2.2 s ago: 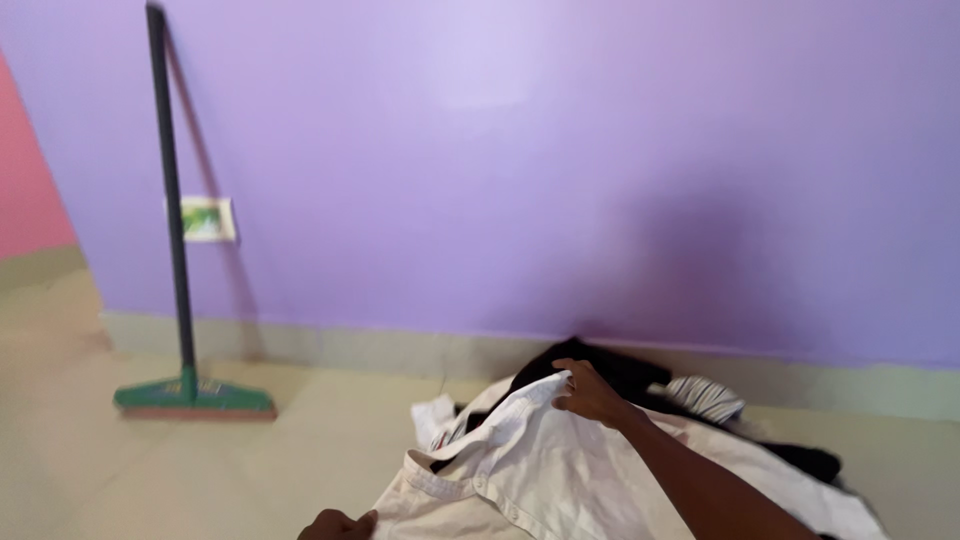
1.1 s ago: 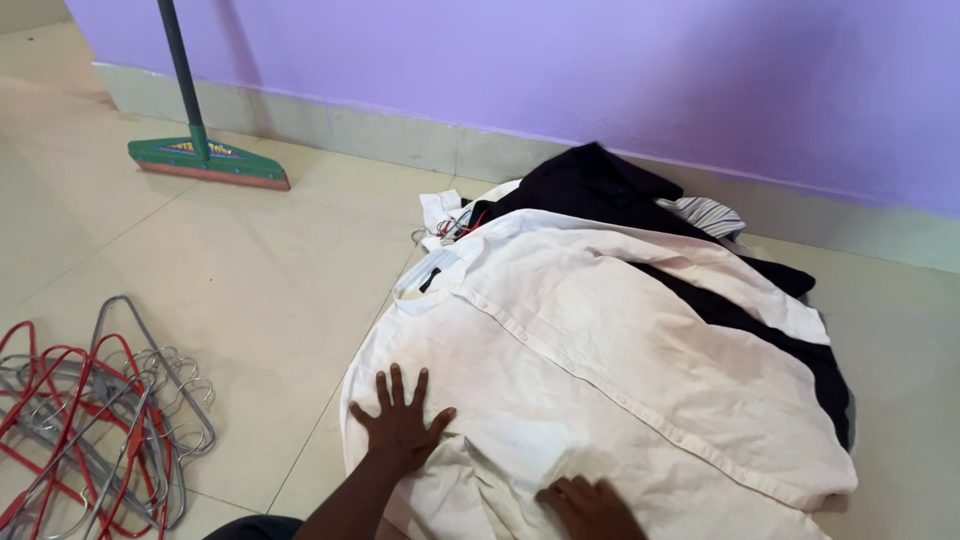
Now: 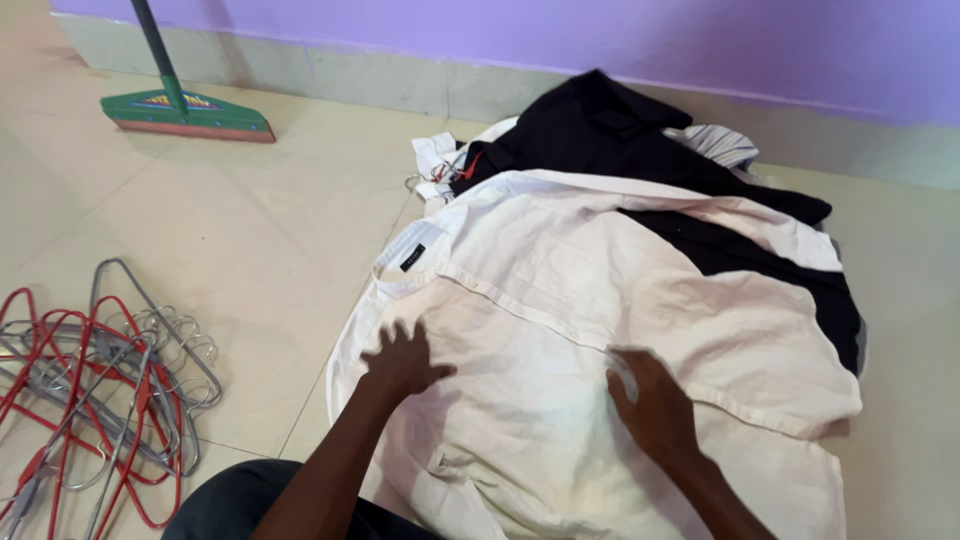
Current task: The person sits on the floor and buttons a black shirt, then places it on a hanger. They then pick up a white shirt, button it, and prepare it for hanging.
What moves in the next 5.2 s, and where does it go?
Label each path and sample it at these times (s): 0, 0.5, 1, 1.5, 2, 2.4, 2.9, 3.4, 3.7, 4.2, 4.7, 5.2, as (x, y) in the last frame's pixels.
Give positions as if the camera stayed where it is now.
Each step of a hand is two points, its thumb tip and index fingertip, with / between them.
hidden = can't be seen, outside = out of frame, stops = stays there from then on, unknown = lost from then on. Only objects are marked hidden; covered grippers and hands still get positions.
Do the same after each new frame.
left hand: (456, 378)/(421, 316) (474, 394)/(422, 326) (456, 423)/(402, 350) (459, 422)/(405, 348) (446, 412)/(405, 355) (466, 349)/(447, 306) (444, 335)/(426, 300) (458, 364)/(414, 319) (452, 384)/(408, 335) (481, 336)/(470, 294) (418, 260)/(415, 244) (417, 300)/(416, 284)
right hand: (603, 383)/(608, 358) (612, 397)/(658, 349) (659, 392)/(698, 379) (684, 409)/(689, 422) (679, 405)/(687, 404) (582, 379)/(586, 328) (582, 381)/(583, 335) (586, 398)/(586, 350) (587, 406)/(588, 359) (577, 405)/(576, 356) (570, 398)/(570, 355) (567, 398)/(569, 356)

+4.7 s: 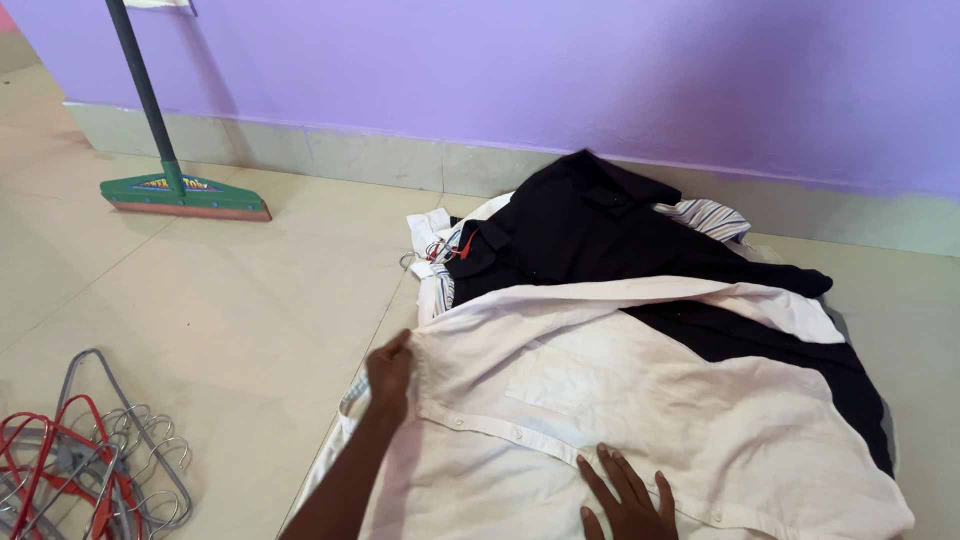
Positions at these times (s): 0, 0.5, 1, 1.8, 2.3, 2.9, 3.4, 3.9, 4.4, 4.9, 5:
white button-up shirt: (593, 442) (588, 445) (590, 455) (604, 477) (607, 477) (604, 474) (589, 474) (573, 471) (588, 463) (582, 445) (582, 449)
left hand: (411, 350)/(408, 331) (410, 395)/(410, 375) (422, 464)/(416, 411) (480, 481)/(443, 415) (478, 490)/(444, 420) (470, 443)/(449, 414) (504, 458)/(505, 467) (500, 448)/(505, 454) (511, 435)/(512, 443) (519, 440)/(518, 448) (521, 445)/(517, 452)
right hand: (588, 512)/(584, 457) (584, 513)/(583, 458) (588, 525)/(588, 469) (573, 499)/(576, 436) (571, 513)/(578, 441) (609, 490)/(596, 446) (616, 493)/(591, 469) (612, 497)/(581, 467) (598, 460)/(591, 458) (531, 440)/(528, 426) (528, 441)/(527, 429)

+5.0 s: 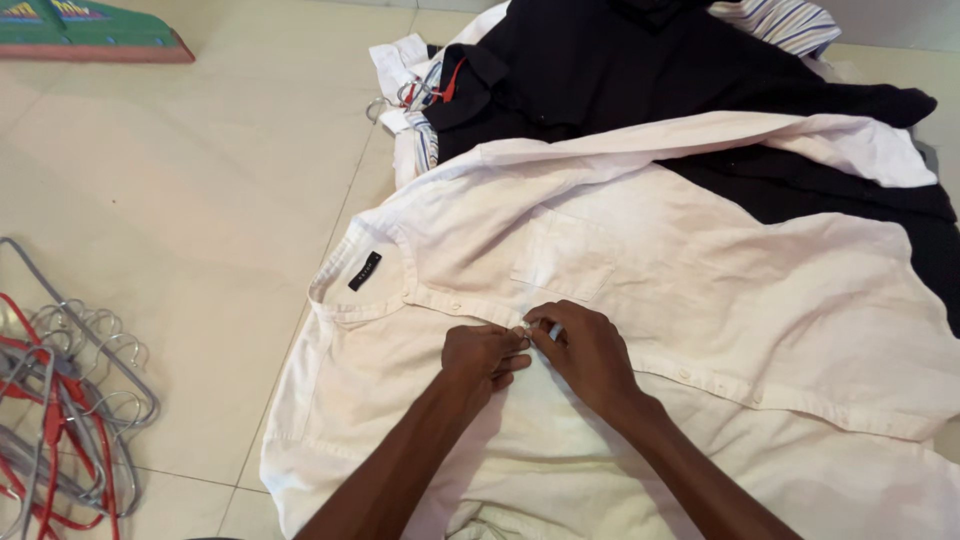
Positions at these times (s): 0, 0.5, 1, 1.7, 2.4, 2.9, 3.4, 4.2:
white button-up shirt: (597, 337) (600, 343) (603, 344) (605, 346) (617, 364) (616, 359) (620, 360) (624, 356)
left hand: (525, 333)/(521, 340) (525, 339)/(522, 341) (523, 333)/(523, 341) (512, 322)/(524, 330) (524, 348)/(542, 340) (514, 348)/(533, 340) (517, 348)/(534, 342) (515, 345)/(540, 337)
right hand: (535, 333)/(533, 318) (534, 334)/(535, 329) (537, 334)/(540, 326) (598, 346)/(591, 334) (611, 380)/(609, 368) (610, 365)/(612, 358) (614, 365)/(613, 366) (614, 357)/(610, 356)

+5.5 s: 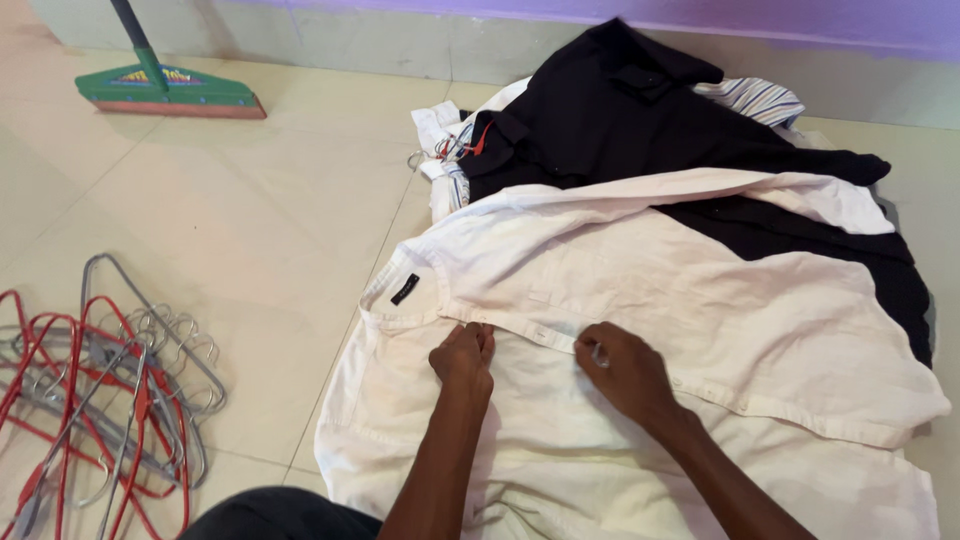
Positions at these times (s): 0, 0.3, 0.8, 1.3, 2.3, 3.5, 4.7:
white button-up shirt: (622, 353) (616, 354) (604, 344) (605, 342) (607, 339) (611, 340) (585, 340)
left hand: (475, 327)/(465, 327) (472, 323)/(477, 326) (475, 327)/(473, 326) (476, 323)/(483, 337) (476, 328)/(478, 327) (442, 313)/(435, 309) (434, 310)/(437, 315)
right hand: (575, 354)/(579, 349) (504, 325)/(499, 316) (485, 320)/(487, 324) (486, 321)/(486, 326) (483, 319)/(482, 322) (493, 333)/(486, 318) (446, 306)/(444, 307)

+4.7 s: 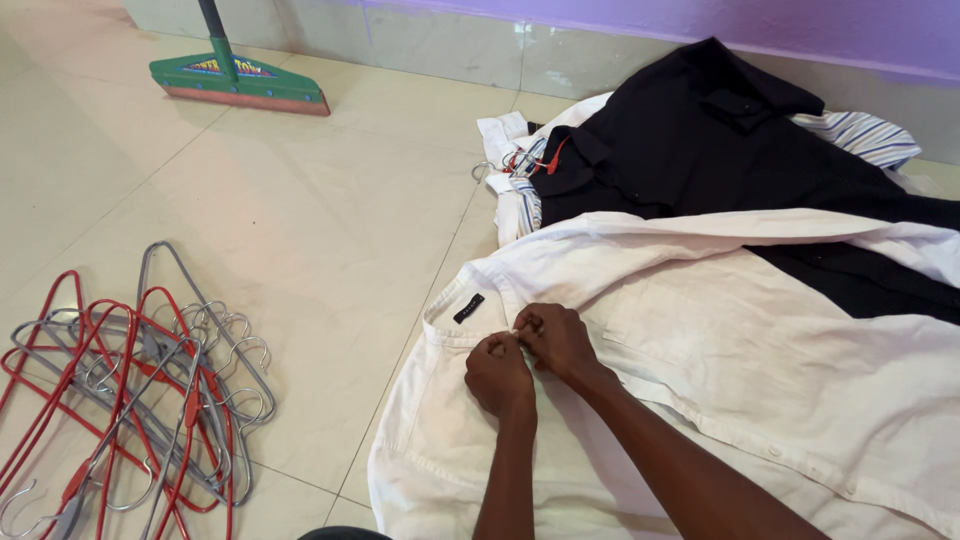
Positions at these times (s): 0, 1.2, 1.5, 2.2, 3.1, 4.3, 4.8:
white button-up shirt: (682, 390) (689, 399) (685, 415) (708, 428) (700, 429) (701, 430) (711, 431)
left hand: (507, 335)/(507, 340) (502, 331)/(512, 338) (500, 329)/(491, 316) (663, 462)/(666, 428) (650, 474)/(651, 422) (654, 478)/(656, 428) (648, 436)/(631, 382)
right hand: (521, 332)/(517, 333) (535, 357)/(525, 340) (658, 408)/(657, 384) (796, 470)/(792, 456) (789, 466)/(794, 478) (795, 432)/(801, 437) (777, 447)/(782, 416)

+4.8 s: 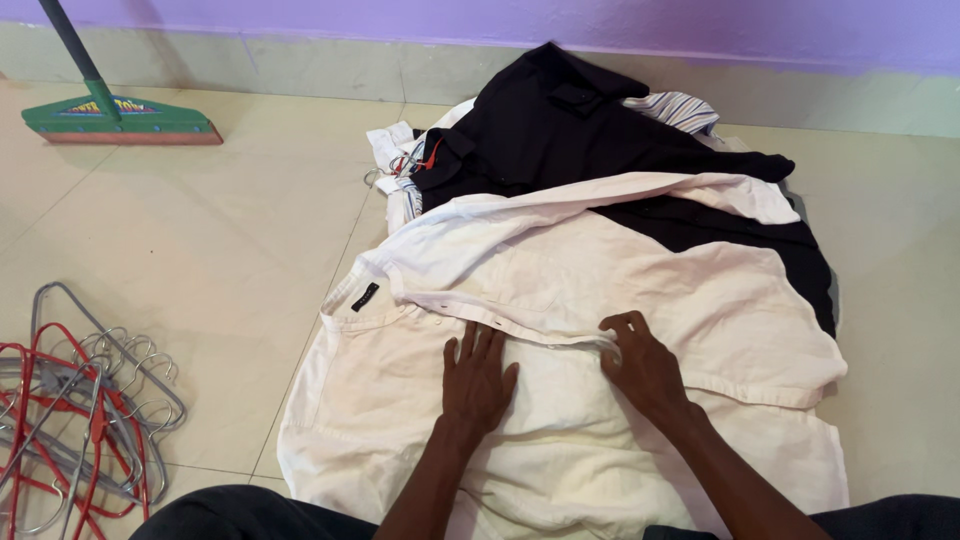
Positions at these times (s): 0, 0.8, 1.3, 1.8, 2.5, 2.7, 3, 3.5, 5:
left hand: (515, 366)/(498, 327) (473, 371)/(488, 332) (448, 360)/(435, 371) (401, 364)/(401, 364) (394, 359)/(385, 356) (443, 337)/(421, 320) (413, 305)/(415, 298) (417, 296)/(417, 284) (438, 383)/(426, 335)
right hand: (606, 354)/(606, 330) (569, 383)/(565, 363) (557, 400)/(608, 404) (559, 399)/(600, 406) (560, 383)/(584, 390) (569, 373)/(569, 369) (575, 374)/(569, 349) (577, 339)/(574, 325) (545, 396)/(541, 353)

